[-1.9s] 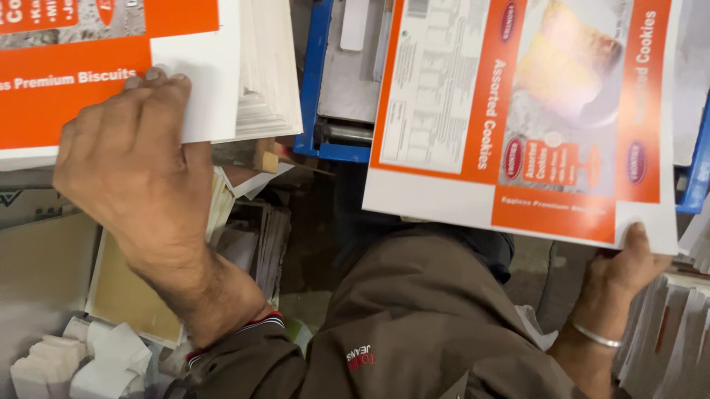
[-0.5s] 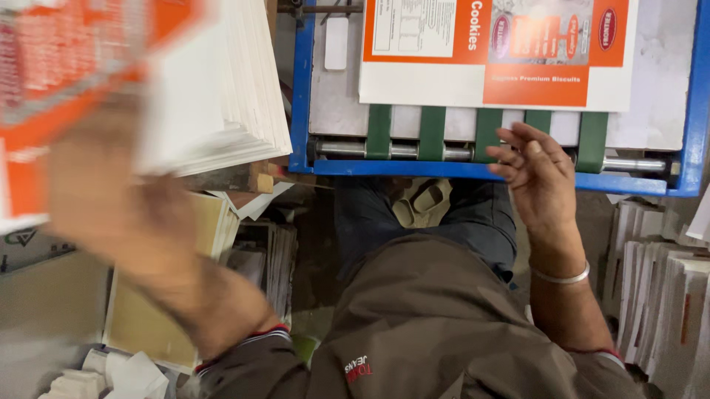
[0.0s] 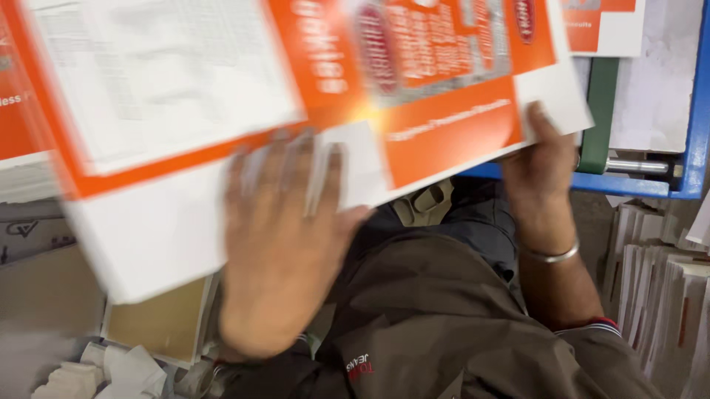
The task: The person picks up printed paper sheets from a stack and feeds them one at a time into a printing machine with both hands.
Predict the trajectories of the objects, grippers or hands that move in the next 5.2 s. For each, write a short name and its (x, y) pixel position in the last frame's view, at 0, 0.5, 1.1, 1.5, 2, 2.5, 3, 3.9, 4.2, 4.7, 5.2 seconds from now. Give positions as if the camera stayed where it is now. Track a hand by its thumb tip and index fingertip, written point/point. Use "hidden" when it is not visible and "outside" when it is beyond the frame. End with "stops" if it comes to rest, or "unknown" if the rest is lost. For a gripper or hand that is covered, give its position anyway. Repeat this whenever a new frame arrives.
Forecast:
orange printed cookie box sheet: (294, 94) (532, 65) (511, 92) (504, 65) (493, 47) (493, 47) hidden hidden hidden hidden hidden
orange printed cookie box sheet: (17, 116) (17, 116) (99, 76) (93, 76) (16, 51) (264, 84) (513, 52) (515, 72) (498, 57) (499, 35) (499, 35)
orange printed cookie box sheet: hidden hidden hidden hidden (116, 71) (116, 71) (116, 71) (102, 79) (93, 75) (82, 37) (306, 91)
left hand: (365, 215)/(332, 152) (197, 148)/(164, 96) (169, 149)/(161, 121) (174, 142)/(162, 116) (119, 136)/(87, 89) (433, 205)/(415, 142) (196, 134)/(161, 80) (183, 145)/(174, 117) (186, 143)/(171, 118) (189, 121)/(179, 84) (365, 214)/(336, 147)
right hand: (534, 109)/(536, 79) (638, 151)/(658, 125) (622, 188)/(640, 175) (601, 139)/(599, 128) (535, 150)/(521, 141) (498, 121)/(489, 93) (622, 123)/(646, 96) (626, 154)/(636, 140) (581, 138)/(569, 132) (527, 141)/(508, 122) (548, 105)/(548, 75)

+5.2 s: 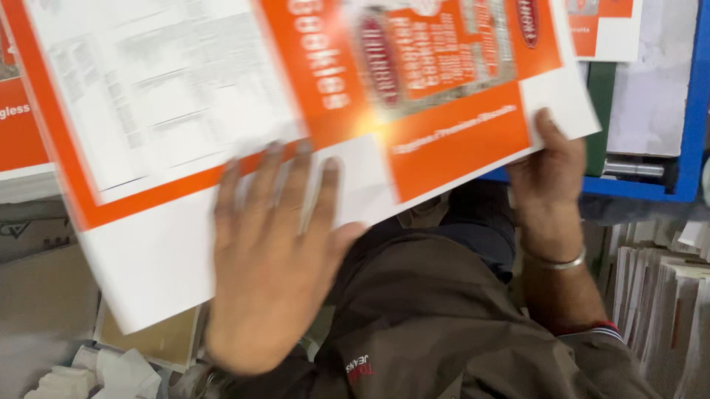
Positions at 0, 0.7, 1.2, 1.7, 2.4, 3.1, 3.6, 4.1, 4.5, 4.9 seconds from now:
orange printed cookie box sheet: (300, 105) (511, 93) (506, 80) (489, 39) outside outside hidden hidden hidden hidden
orange printed cookie box sheet: (17, 116) (81, 94) (87, 82) (61, 58) outside (352, 64) (530, 65) (516, 53) (498, 35) (498, 16)
orange printed cookie box sheet: hidden hidden hidden hidden (147, 38) (147, 38) (85, 31) (98, 28) (93, 31) outside
left hand: (361, 230)/(330, 165) (160, 153)/(155, 118) (165, 157)/(162, 129) (172, 147)/(157, 127) (86, 116)/(74, 67) (285, 227)/(256, 176) (169, 137)/(170, 102) (167, 136)/(171, 110) (170, 133)/(169, 112) (109, 129)/(97, 86)
right hand: (544, 112)/(543, 81) (618, 196)/(639, 174) (618, 178)/(637, 156) (576, 135)/(569, 131) (502, 123)/(486, 105) (578, 103)/(592, 84) (638, 163)/(663, 136) (623, 127)/(643, 107) (590, 102)/(578, 106) (559, 113)/(544, 106)

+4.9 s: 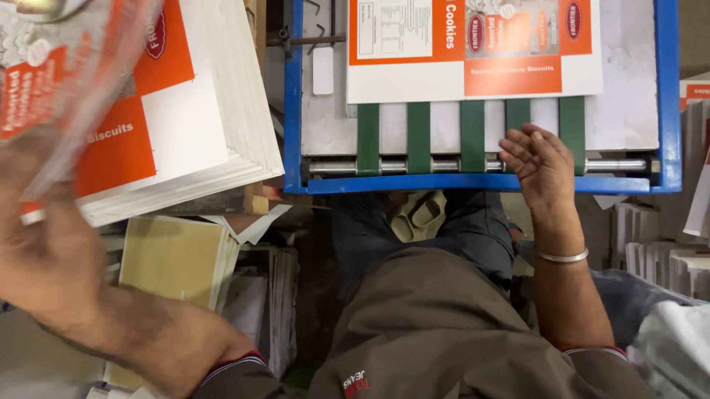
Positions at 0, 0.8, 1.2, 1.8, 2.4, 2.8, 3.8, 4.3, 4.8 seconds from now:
orange printed cookie box sheet: (61, 78) (409, 89) (504, 86) (493, 69) (467, 50) (467, 50) hidden hidden hidden
orange printed cookie box sheet: (139, 116) (139, 116) (97, 110) (100, 114) (2, 75) (222, 124) (467, 121) (471, 81) (454, 57)
orange printed cookie box sheet: hidden hidden hidden hidden (109, 103) (109, 103) (104, 123) (102, 111) (57, 75)
left hand: (106, 189)/(94, 153) (257, 205)/(220, 163) (174, 165)/(174, 142) (186, 181)/(178, 160) (143, 168)/(101, 124) (422, 203)/(414, 144) (203, 177)/(181, 144) (208, 174)/(172, 144) (121, 169)/(97, 136)
right hand: (538, 131)/(524, 124) (565, 108)/(584, 84) (605, 172)/(622, 154) (595, 131)/(607, 116) (518, 138)/(504, 131) (458, 150)/(443, 119) (588, 200)/(605, 179) (584, 146)/(590, 131) (531, 161)/(524, 155)

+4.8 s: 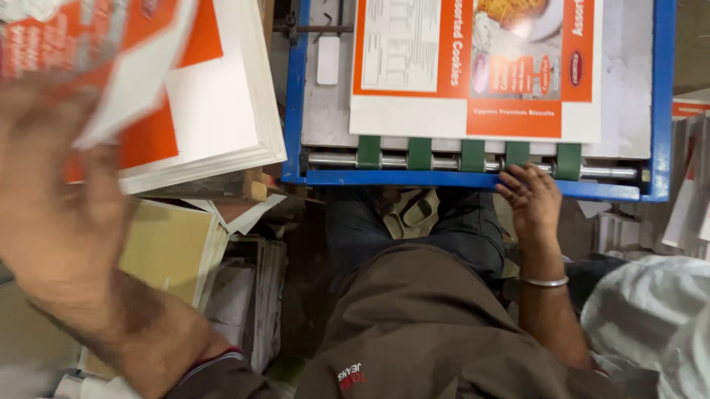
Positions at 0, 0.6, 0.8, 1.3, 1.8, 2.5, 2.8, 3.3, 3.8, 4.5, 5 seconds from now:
orange printed cookie box sheet: (78, 50) (191, 104) (276, 100) (499, 72) (493, 108) (483, 58) (483, 58) (483, 58) hidden hidden hidden
orange printed cookie box sheet: (161, 111) (161, 111) (161, 111) (161, 111) (131, 95) (117, 99) (63, 121) (341, 109) (505, 70) (501, 95) (487, 60)
orange printed cookie box sheet: hidden hidden hidden hidden hidden hidden hidden (5, 138) (5, 138) (94, 85) (75, 75)
left hand: (137, 150)/(116, 114) (336, 158)/(321, 116) (438, 220)/(431, 164) (201, 141)/(193, 111) (203, 138)/(183, 116) (202, 159)/(179, 120) (213, 137)/(194, 87) (346, 185)/(306, 122) (210, 131)/(151, 90) (165, 138)/(152, 113) (160, 143)/(142, 123)
right hand: (534, 170)/(527, 165) (467, 180)/(444, 140) (494, 131)/(486, 101) (607, 145)/(628, 124) (602, 199)/(620, 178) (549, 150)/(541, 147) (512, 148)/(494, 132) (544, 104)/(542, 75) (610, 137)/(628, 109) (606, 179)/(623, 158) (569, 136)/(558, 137)

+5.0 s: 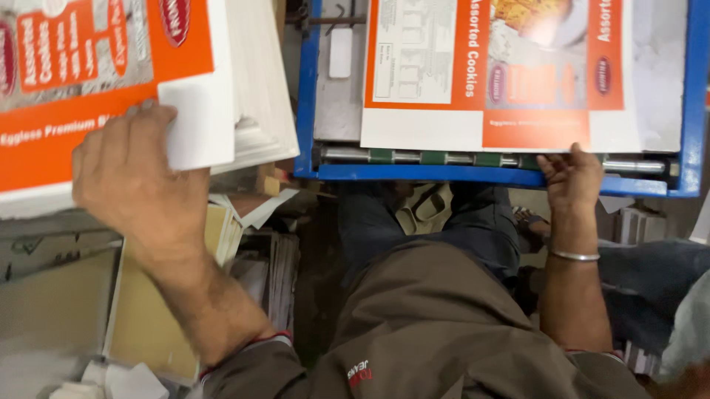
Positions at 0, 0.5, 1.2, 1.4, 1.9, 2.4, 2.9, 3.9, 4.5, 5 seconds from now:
orange printed cookie box sheet: (499, 64) (502, 48) (502, 48) hidden hidden hidden hidden hidden hidden hidden
orange printed cookie box sheet: (100, 78) (274, 84) (399, 88) (497, 63) (510, 114) (512, 75) (497, 55) (497, 55) hidden hidden
orange printed cookie box sheet: hidden (159, 40) (159, 40) (159, 40) (138, 63) (134, 68) (132, 53) (461, 67) (502, 108) (508, 71)
right hand: (580, 141)/(569, 142) (530, 143)/(514, 128) (584, 109)/(602, 84) (618, 122)/(645, 101) (618, 210)/(636, 187) (615, 140)/(623, 127) (558, 149)/(547, 144) (594, 111)/(614, 89) (612, 200)/(633, 176) (610, 135)/(618, 127)

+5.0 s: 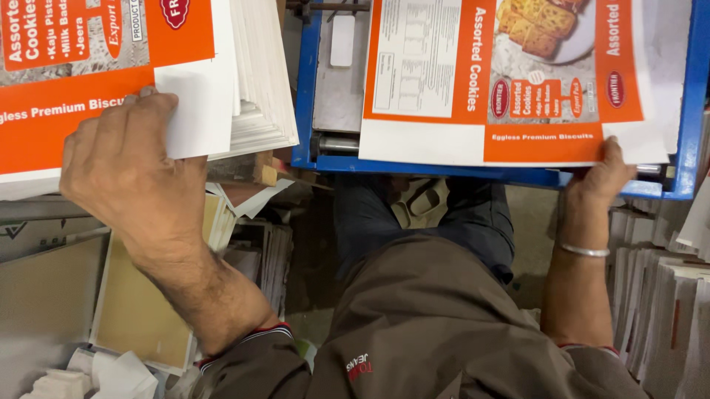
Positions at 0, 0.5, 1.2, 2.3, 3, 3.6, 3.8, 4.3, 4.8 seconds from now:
orange printed cookie box sheet: (510, 69) (498, 49) (498, 49) hidden hidden hidden hidden hidden hidden
orange printed cookie box sheet: (100, 69) (91, 63) (288, 96) (514, 85) (503, 46) (515, 22) (515, 22) hidden hidden
orange printed cookie box sheet: hidden hidden (16, 88) (107, 45) (96, 51) (111, 46) (268, 77) (505, 62) (505, 98)
left hand: (169, 129)/(164, 108) (151, 146)/(131, 102) (420, 210)/(398, 141) (187, 126)/(176, 89) (187, 131)/(175, 92) (227, 106)/(221, 51) (436, 178)/(435, 121) (196, 115)/(158, 63) (173, 107)/(164, 72)
right hand: (611, 140)/(619, 131) (554, 144)/(541, 138) (522, 111)/(515, 82) (617, 174)/(633, 158) (592, 102)/(575, 92) (521, 124)/(497, 104) (475, 149)/(452, 113) (606, 132)/(628, 108) (587, 195)/(606, 177)

